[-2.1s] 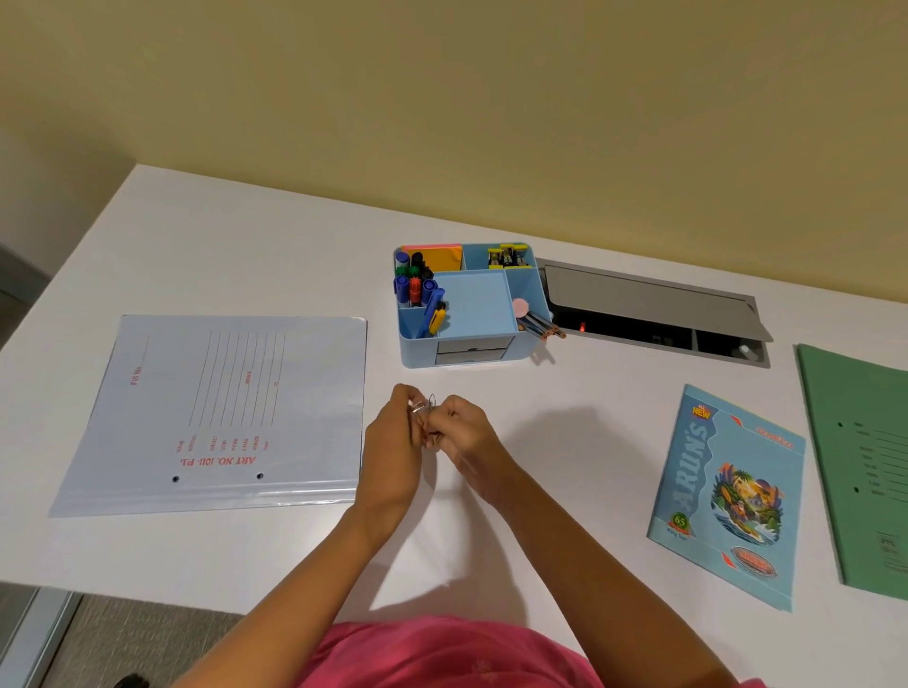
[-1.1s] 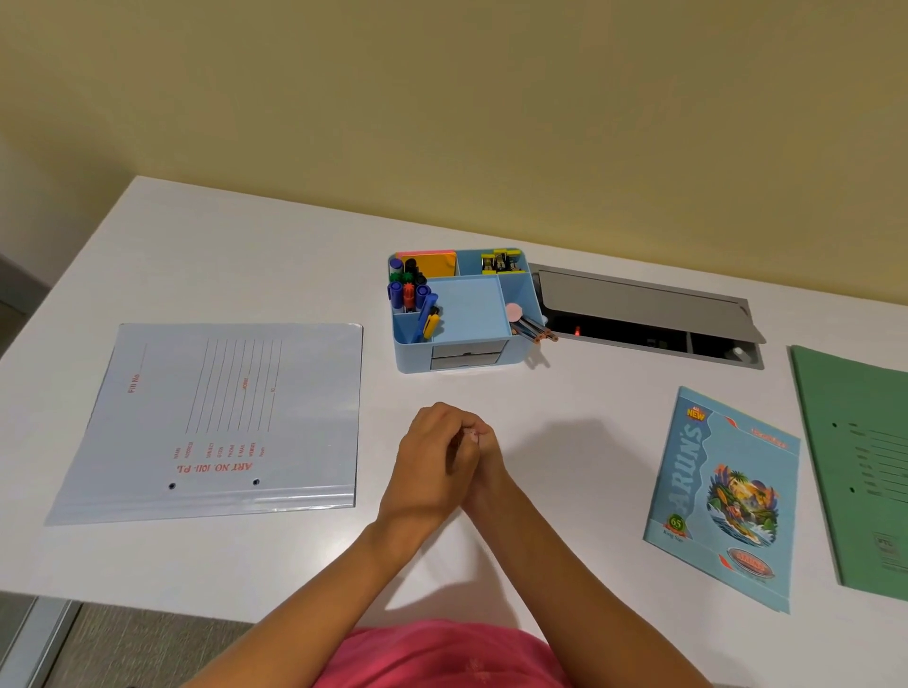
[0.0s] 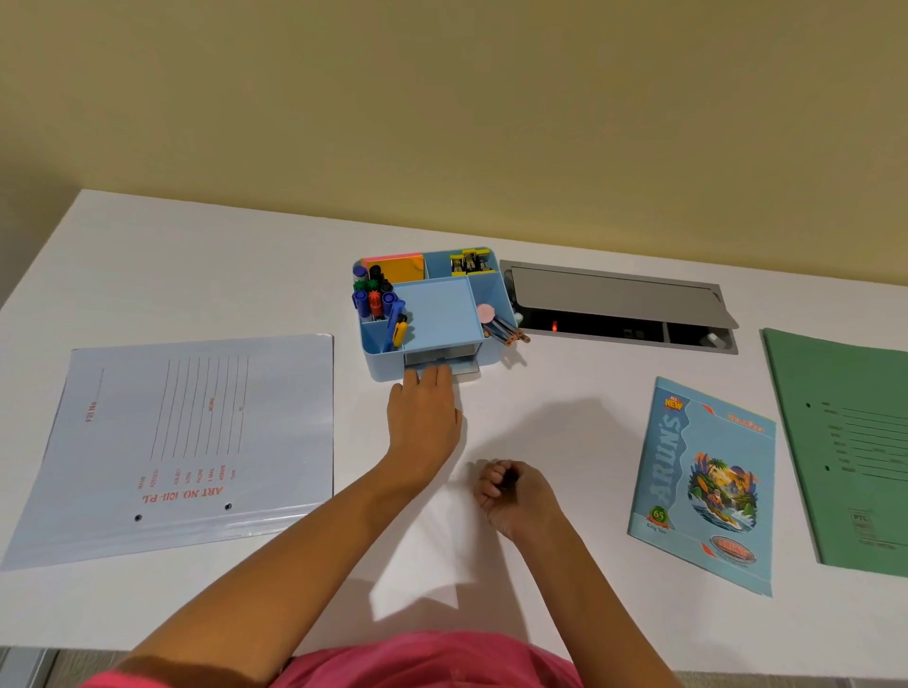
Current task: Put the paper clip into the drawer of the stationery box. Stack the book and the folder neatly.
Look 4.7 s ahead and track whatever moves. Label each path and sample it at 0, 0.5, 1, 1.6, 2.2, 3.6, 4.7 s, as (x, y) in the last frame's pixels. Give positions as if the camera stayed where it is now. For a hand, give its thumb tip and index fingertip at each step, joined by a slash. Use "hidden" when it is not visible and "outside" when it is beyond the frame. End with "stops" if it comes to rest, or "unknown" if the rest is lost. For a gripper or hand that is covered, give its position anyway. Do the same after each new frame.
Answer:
bunch of paper clips: hidden (474, 396) (434, 380) (432, 376) hidden hidden hidden
light blue stationery box: (433, 312) (433, 312) (433, 312) (433, 312) (433, 312) (422, 309) (255, 221)
small translucent gray drawer: (443, 370) (441, 384) (439, 384) (444, 382) (441, 362) (429, 361) (253, 267)
left hand: (450, 399)/(441, 366) (442, 434)/(442, 390) (443, 435)/(442, 388) (410, 410)/(416, 403) (414, 388)/(415, 365) (347, 318)/(354, 334) (167, 209)/(171, 206)
right hand: (495, 476)/(506, 469) (487, 383)/(466, 375) (488, 373)/(464, 372) (480, 409)/(461, 410) (484, 375)/(480, 367) (498, 305)/(513, 308) (306, 216)/(319, 220)

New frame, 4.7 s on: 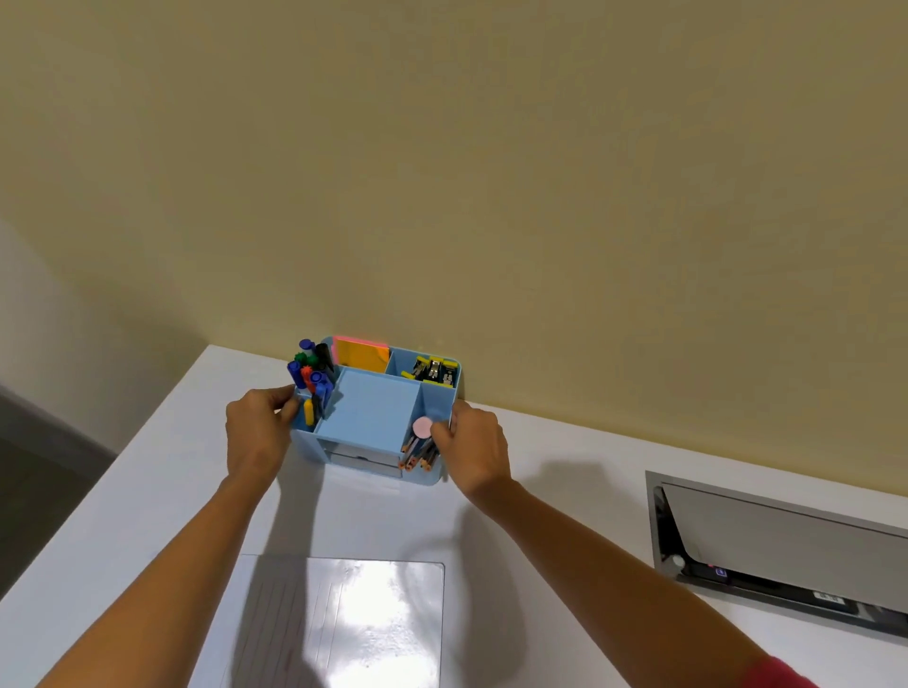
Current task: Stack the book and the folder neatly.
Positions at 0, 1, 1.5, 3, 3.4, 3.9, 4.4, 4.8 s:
blue illustrated notebook: hidden hidden hidden outside outside outside (704, 651) (577, 542)
left hand: (289, 395)/(292, 387) (314, 419)/(324, 428) (324, 444)/(335, 442) outside outside outside outside (504, 606)/(494, 588)
right hand: (435, 417)/(444, 415) (444, 425)/(449, 432) (463, 440)/(458, 447) outside outside outside outside (629, 607)/(659, 597)

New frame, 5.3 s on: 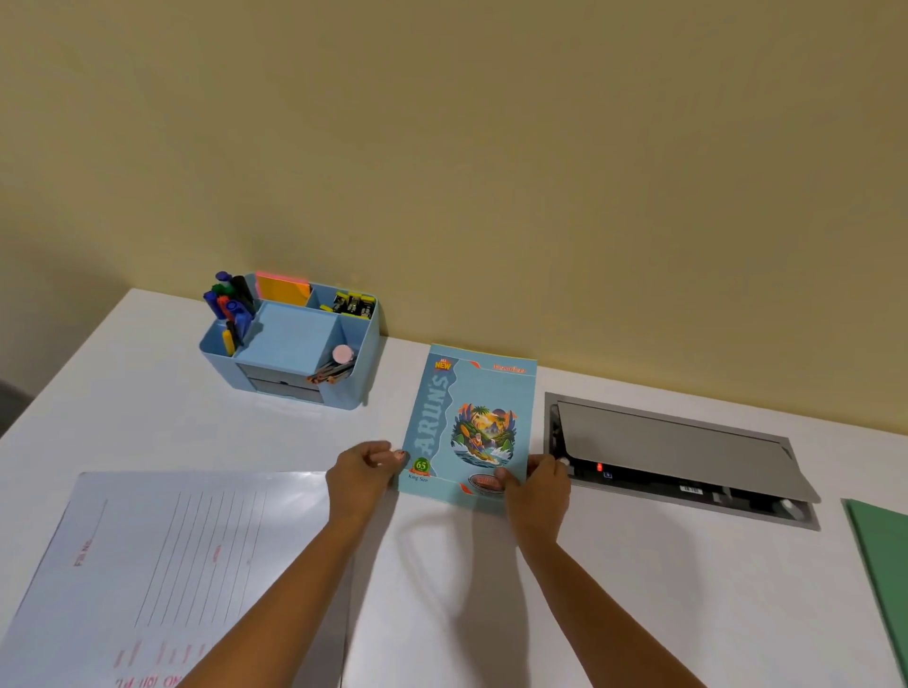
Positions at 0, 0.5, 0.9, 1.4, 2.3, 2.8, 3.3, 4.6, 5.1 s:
white folder with red print: (191, 586) (191, 586) (191, 586) (198, 587) (231, 552) (476, 521) (663, 608) (666, 632) (607, 584)
green folder: (887, 560) (887, 560) (887, 560) (887, 560) (887, 560) (887, 560) (887, 560) outside (776, 638)
left hand: (400, 449)/(390, 449) (296, 382)/(315, 370) (281, 443)/(303, 432) (188, 649)/(113, 674) outside/(98, 685) (419, 631)/(387, 566) (623, 665)/(598, 595) (648, 684)/(632, 647) outside/(682, 667)
right hand: (497, 470)/(525, 465) (498, 465)/(530, 457) (479, 481)/(492, 472) (325, 524)/(347, 461) (384, 601)/(410, 574) (601, 639)/(639, 622) outside outside outside

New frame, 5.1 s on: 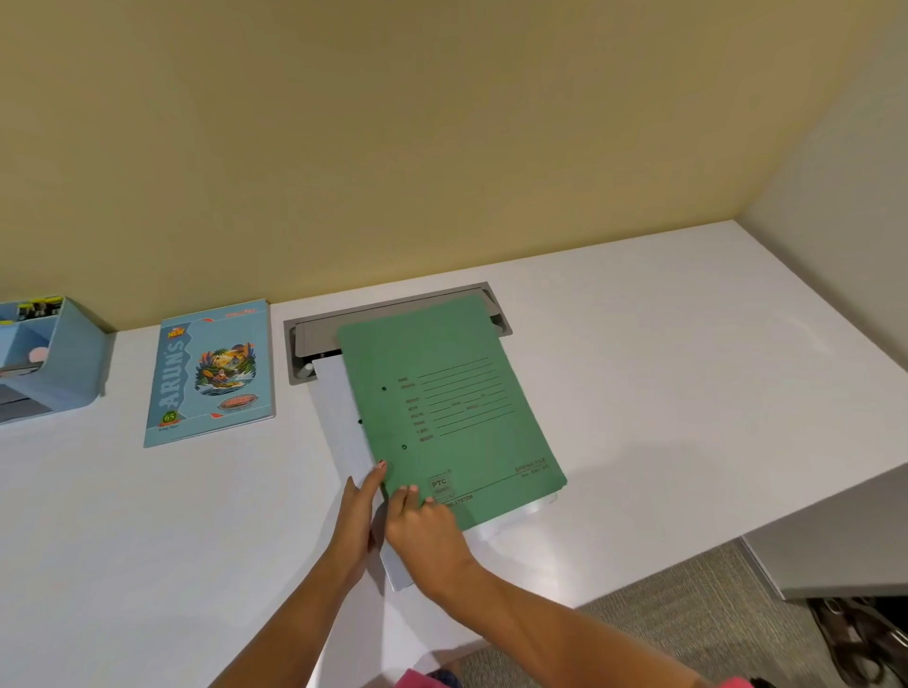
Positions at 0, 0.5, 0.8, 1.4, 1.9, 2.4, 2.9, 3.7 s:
white folder with red print: (345, 433) (437, 540) (448, 510) hidden hidden hidden hidden hidden
green folder: (445, 404) (420, 415) (424, 366) (437, 379) (444, 347) (540, 338) (584, 334) (577, 322)
left hand: (390, 467)/(399, 457) (391, 468)/(380, 447) (374, 449)/(366, 418) (378, 421)/(344, 385) (387, 385)/(369, 361) (468, 371)/(455, 357) (455, 439)/(438, 395) (441, 439)/(422, 396)
right hand: (422, 575)/(419, 522) (456, 456)/(450, 434) (495, 391)/(518, 372) (501, 419)/(522, 385) (542, 425)/(540, 411) (578, 404)/(586, 385) (614, 381)/(628, 369) (616, 369)/(624, 396)

